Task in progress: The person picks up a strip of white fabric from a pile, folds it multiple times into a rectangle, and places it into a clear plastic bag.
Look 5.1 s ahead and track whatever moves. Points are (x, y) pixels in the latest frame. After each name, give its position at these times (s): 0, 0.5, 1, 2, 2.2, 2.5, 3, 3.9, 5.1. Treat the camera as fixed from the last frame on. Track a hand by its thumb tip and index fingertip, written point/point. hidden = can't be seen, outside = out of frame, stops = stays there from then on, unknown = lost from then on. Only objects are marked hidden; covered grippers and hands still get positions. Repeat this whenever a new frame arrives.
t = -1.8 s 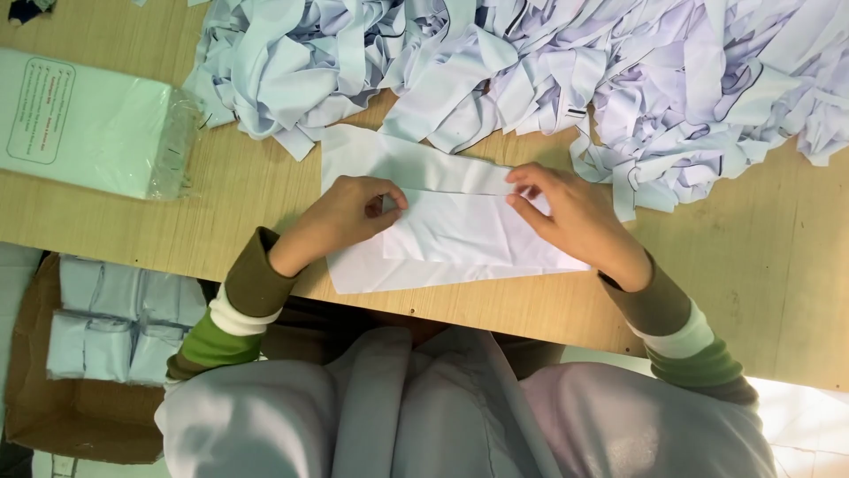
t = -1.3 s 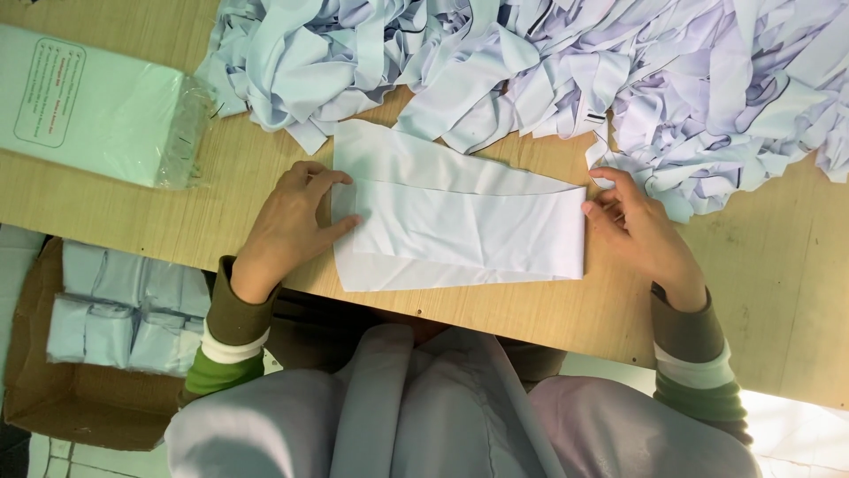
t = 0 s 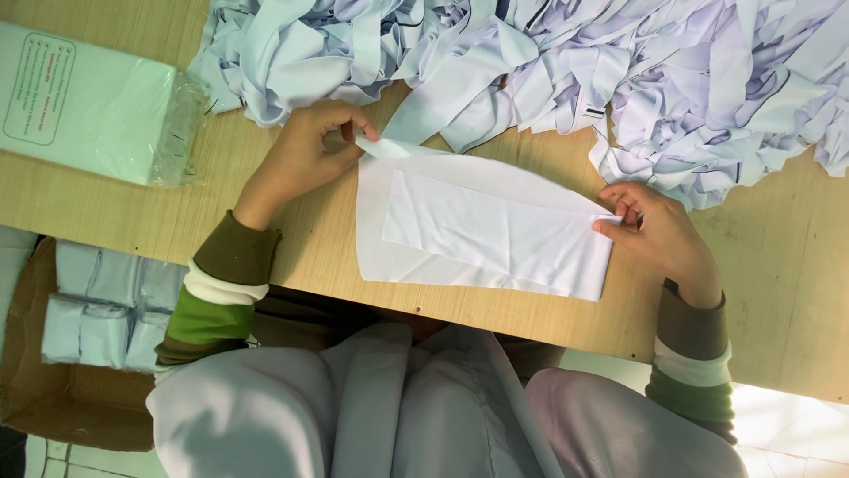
large tapered white fabric piece: (478, 226) (483, 240) (484, 244) (473, 221) (476, 222) (517, 231) (490, 209) (480, 226) (457, 226)
left hand: (363, 146)/(374, 142) (346, 227)/(355, 226) (352, 240)/(362, 243) (384, 152)/(392, 133) (379, 148)/(388, 122) (372, 151)/(390, 140) (339, 125)/(367, 115) (333, 233)/(340, 222) (338, 182)/(332, 174)
right hand: (597, 228)/(604, 201) (609, 248)/(616, 236) (622, 242)/(619, 238) (495, 247)/(491, 241) (592, 224)/(587, 214) (766, 266)/(781, 258) (600, 214)/(598, 185) (582, 231)/(588, 214) (465, 256)/(457, 222)

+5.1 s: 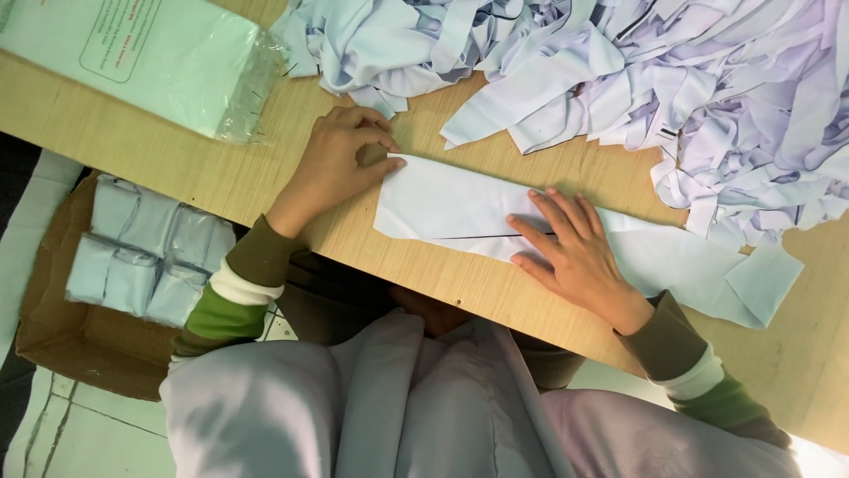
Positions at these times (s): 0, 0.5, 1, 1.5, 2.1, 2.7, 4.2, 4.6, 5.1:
large tapered white fabric piece: (511, 223) (508, 218) (510, 213) (527, 226) (538, 226) (499, 204) (480, 201) (470, 198) (465, 197)
left hand: (399, 162)/(395, 153) (399, 164)/(397, 142) (370, 134)/(362, 107) (478, 214)/(481, 200) (475, 209)/(473, 211) (553, 225)/(556, 215) (387, 157)/(404, 151) (357, 158)/(368, 156) (364, 165)/(354, 156)
right hand: (512, 255)/(510, 219) (521, 255)/(520, 212) (634, 232)/(631, 212) (746, 284)/(766, 290) (791, 269)/(775, 257) (552, 232)/(548, 228) (591, 228)/(590, 199) (585, 222)/(596, 213) (574, 215)/(582, 194)

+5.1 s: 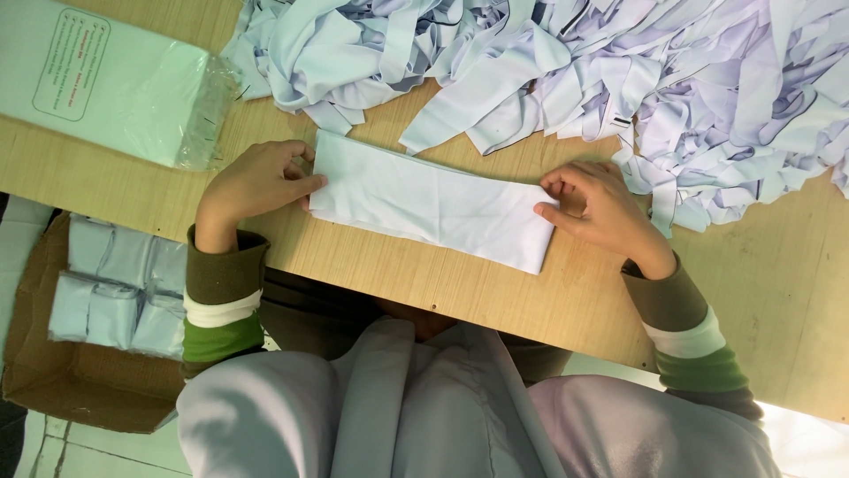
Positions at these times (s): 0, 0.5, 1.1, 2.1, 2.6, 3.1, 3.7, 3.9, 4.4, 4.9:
large tapered white fabric piece: (431, 203) (432, 201) (437, 199) (439, 200) (439, 202) (438, 200) (436, 208) (450, 212) (518, 227) (518, 222)
left hand: (326, 181)/(317, 173) (325, 179)/(314, 175) (325, 180)/(314, 181) (326, 181)/(314, 180) (326, 185)/(314, 184) (323, 167)/(309, 166) (342, 164)/(330, 152) (350, 165)/(339, 133) (411, 175)/(403, 151) (432, 121)/(425, 121)
right hand: (539, 210)/(546, 189) (544, 214)/(538, 193) (561, 173)/(562, 192) (557, 202)/(557, 198) (552, 192)/(563, 206) (545, 193)/(549, 175) (537, 225)/(557, 215) (556, 228)/(570, 194) (619, 222)/(642, 194) (586, 205)/(590, 193)

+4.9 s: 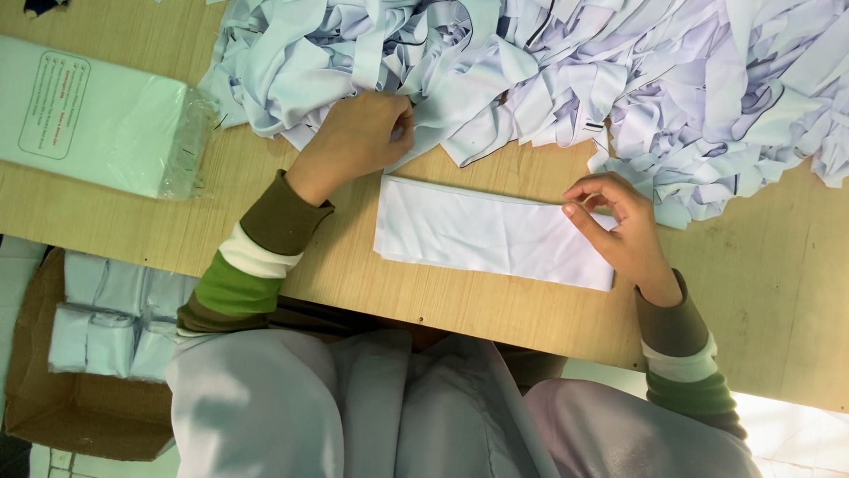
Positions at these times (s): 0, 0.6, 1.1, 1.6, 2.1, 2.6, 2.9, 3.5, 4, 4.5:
small white fabric strip: (444, 109) (535, 267) (505, 212) (495, 223) (494, 224) (491, 222) (491, 222) (487, 219) (488, 211) (488, 211)
left hand: (406, 135)/(400, 135) (515, 242)/(523, 255) (437, 187)/(445, 190) (385, 185)/(383, 180) (388, 189)/(384, 191) (386, 192)/(394, 172) (405, 184)/(407, 192) (397, 179)/(403, 189) (409, 143)/(407, 122) (399, 126)/(400, 120)
right hand: (563, 207)/(566, 195) (580, 285)/(538, 264) (561, 241)/(564, 231) (556, 260)/(555, 240) (563, 261)/(564, 238) (562, 257)/(565, 230) (570, 232)/(563, 225) (564, 220)/(576, 206) (571, 200)/(587, 183) (483, 100)/(477, 86)

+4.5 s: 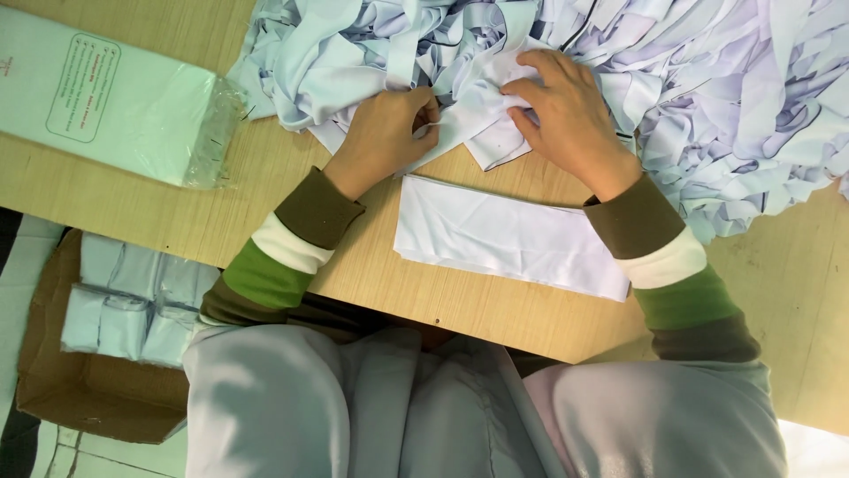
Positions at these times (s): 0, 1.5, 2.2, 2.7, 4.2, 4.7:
curved white fabric strip: (467, 113) (560, 180) (523, 209) (515, 247) (489, 233) (499, 242)
left hand: (428, 128)/(429, 122) (490, 176)/(498, 146) (488, 209)/(481, 215) (433, 229)/(422, 224) (444, 213)/(468, 227) (426, 229)/(428, 234)
right hand: (514, 107)/(509, 93) (561, 167)/(544, 157) (591, 206)/(586, 201) (589, 266)/(587, 267) (523, 259)/(549, 263) (575, 255)/(584, 268)

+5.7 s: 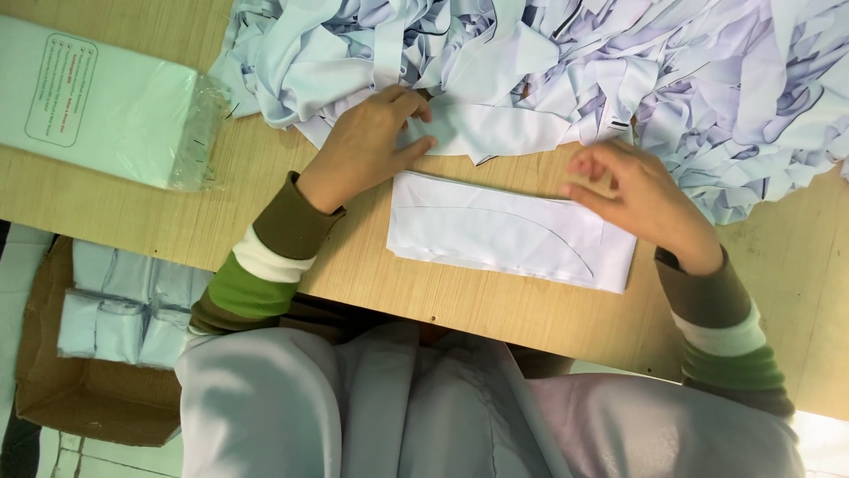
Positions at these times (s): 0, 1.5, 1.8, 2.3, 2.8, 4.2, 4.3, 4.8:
pointed white fabric strip: (491, 130) (561, 207) (530, 230) (540, 219) (538, 219) (523, 223) (515, 220) (515, 220)
left hand: (427, 142)/(423, 124) (462, 209)/(461, 213) (448, 213)/(451, 220) (465, 201)/(460, 199) (446, 214)/(439, 210) (446, 196)/(446, 189) (434, 159)/(437, 138) (419, 126)/(416, 124)
right hand: (568, 193)/(575, 176) (654, 209)/(666, 237) (611, 239)/(620, 256) (625, 232)/(641, 266) (623, 241)/(659, 263) (621, 224)/(632, 207) (598, 201)/(606, 181) (534, 52)/(539, 49)

